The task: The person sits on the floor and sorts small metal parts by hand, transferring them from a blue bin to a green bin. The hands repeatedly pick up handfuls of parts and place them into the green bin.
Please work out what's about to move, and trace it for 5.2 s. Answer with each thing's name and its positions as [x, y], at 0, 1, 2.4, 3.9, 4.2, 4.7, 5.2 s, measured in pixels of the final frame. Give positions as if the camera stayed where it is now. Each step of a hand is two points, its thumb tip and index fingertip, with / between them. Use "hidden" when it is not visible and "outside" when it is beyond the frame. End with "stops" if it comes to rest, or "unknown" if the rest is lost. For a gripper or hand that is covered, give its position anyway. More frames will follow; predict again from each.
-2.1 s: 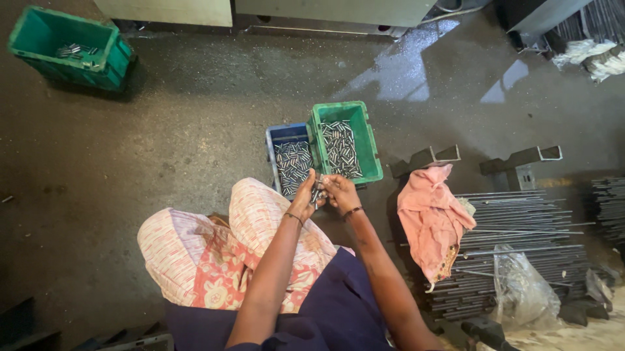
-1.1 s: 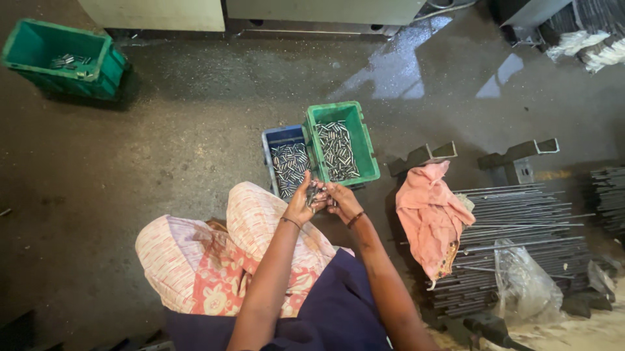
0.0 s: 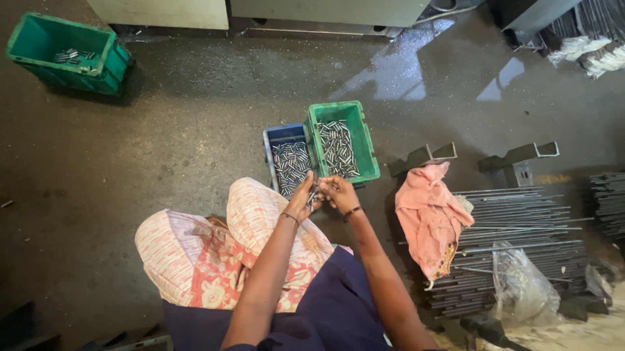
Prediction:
handful of small metal pins: [313, 195] [307, 191] [308, 188] [305, 189] [304, 186] [310, 187] [310, 188]
left hand: [310, 170]/[319, 180] [295, 165]/[307, 173] [296, 165]/[307, 174] [294, 164]/[304, 173] [289, 165]/[303, 174] [297, 166]/[311, 177] [300, 167]/[314, 177]
right hand: [321, 184]/[320, 182] [326, 186]/[322, 183] [319, 191]/[316, 194] [332, 179]/[327, 183] [310, 198]/[314, 193] [321, 180]/[319, 178] [319, 184]/[316, 178]

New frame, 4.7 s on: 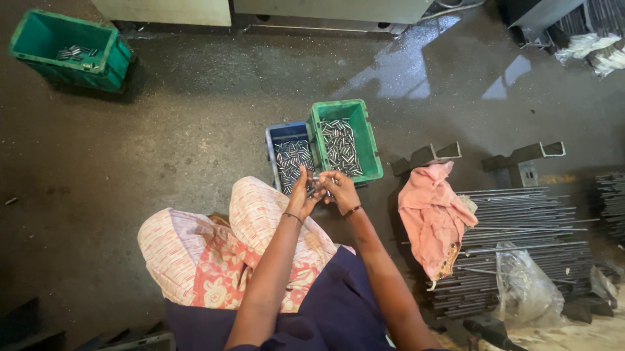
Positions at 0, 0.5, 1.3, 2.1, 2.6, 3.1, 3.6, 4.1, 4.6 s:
left hand: [300, 164]/[314, 176] [303, 166]/[317, 176] [288, 166]/[301, 172] [300, 164]/[317, 169] [301, 165]/[322, 171] [304, 164]/[326, 169] [298, 164]/[321, 168] [294, 164]/[315, 168] [307, 166]/[322, 172]
right hand: [324, 179]/[321, 177] [321, 183]/[318, 177] [320, 172]/[318, 162] [320, 176]/[315, 172] [332, 171]/[324, 177] [324, 180]/[319, 177] [321, 184]/[320, 182] [319, 188]/[316, 183] [322, 177]/[319, 175]

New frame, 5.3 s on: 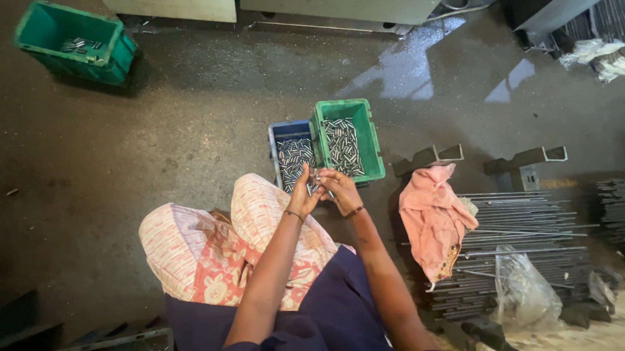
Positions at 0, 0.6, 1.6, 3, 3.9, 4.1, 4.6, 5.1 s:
right hand: [325, 179]/[321, 175] [334, 173]/[327, 178] [323, 180]/[320, 176] [307, 191]/[311, 186] [320, 179]/[316, 174] [319, 180]/[316, 175] [319, 181]/[316, 177] [319, 174]/[315, 176]

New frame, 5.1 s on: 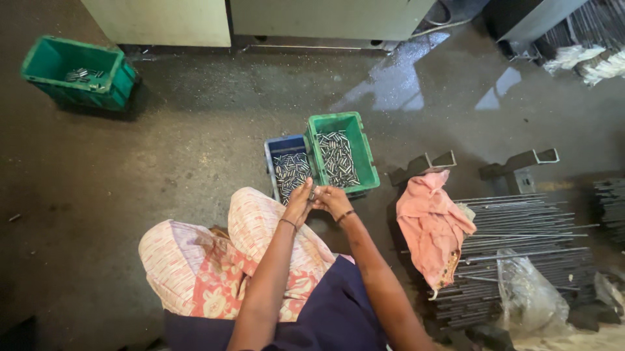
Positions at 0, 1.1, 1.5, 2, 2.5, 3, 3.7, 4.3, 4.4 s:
left hand: [310, 175]/[318, 184] [290, 169]/[313, 180] [299, 174]/[320, 183] [292, 173]/[318, 181] [300, 170]/[319, 181] [291, 175]/[312, 182] [293, 176]/[308, 184] [296, 187]/[309, 192] [299, 189]/[311, 195]
right hand: [316, 187]/[312, 189] [313, 191]/[310, 190] [315, 189]/[310, 188] [305, 196]/[306, 198] [317, 189]/[312, 185] [314, 191]/[310, 190] [318, 195]/[312, 192] [325, 166]/[330, 154] [325, 162]/[333, 147]

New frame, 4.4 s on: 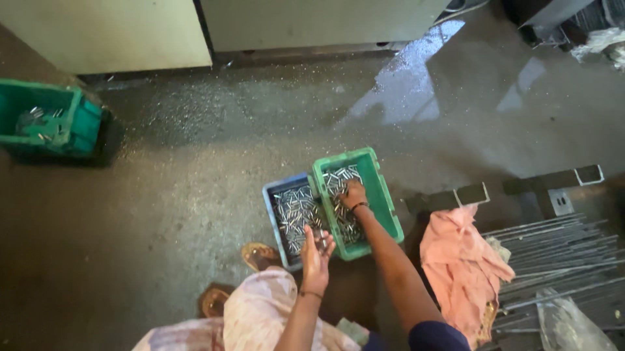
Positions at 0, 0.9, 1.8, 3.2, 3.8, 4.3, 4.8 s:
handful of small metal pins: hidden hidden [345, 217] [361, 204] [355, 224] hidden hidden
left hand: [306, 230]/[319, 235] [306, 229]/[316, 239] [310, 228]/[318, 237] [308, 227]/[316, 237] [308, 224]/[317, 220] [312, 224]/[327, 223] [316, 225]/[336, 235]
right hand: [331, 190]/[339, 173] [335, 231]/[337, 214] [334, 240]/[338, 214] [371, 182]/[362, 185] [368, 205]/[358, 209] [353, 231]/[340, 237] [341, 239]/[333, 228]

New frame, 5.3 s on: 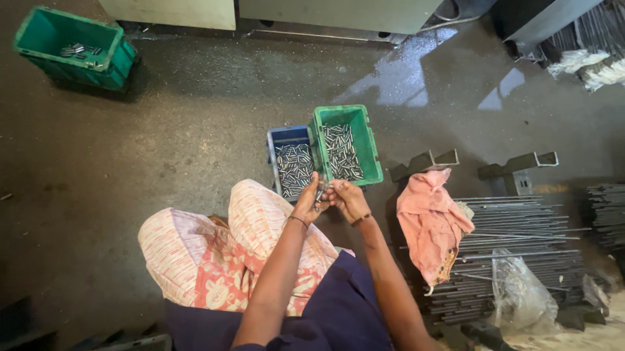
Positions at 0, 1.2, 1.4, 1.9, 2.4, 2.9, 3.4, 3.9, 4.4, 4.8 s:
left hand: [314, 170]/[328, 183] [314, 172]/[328, 183] [308, 169]/[319, 182] [305, 168]/[318, 179] [306, 169]/[322, 182] [307, 169]/[321, 182] [307, 169]/[322, 181] [311, 170]/[324, 182] [300, 168]/[317, 175] [303, 168]/[323, 177]
right hand: [335, 183]/[330, 182] [325, 185]/[323, 181] [334, 183]/[326, 185] [316, 199]/[322, 190] [324, 188]/[322, 185] [334, 182]/[326, 186] [323, 190]/[321, 189] stops

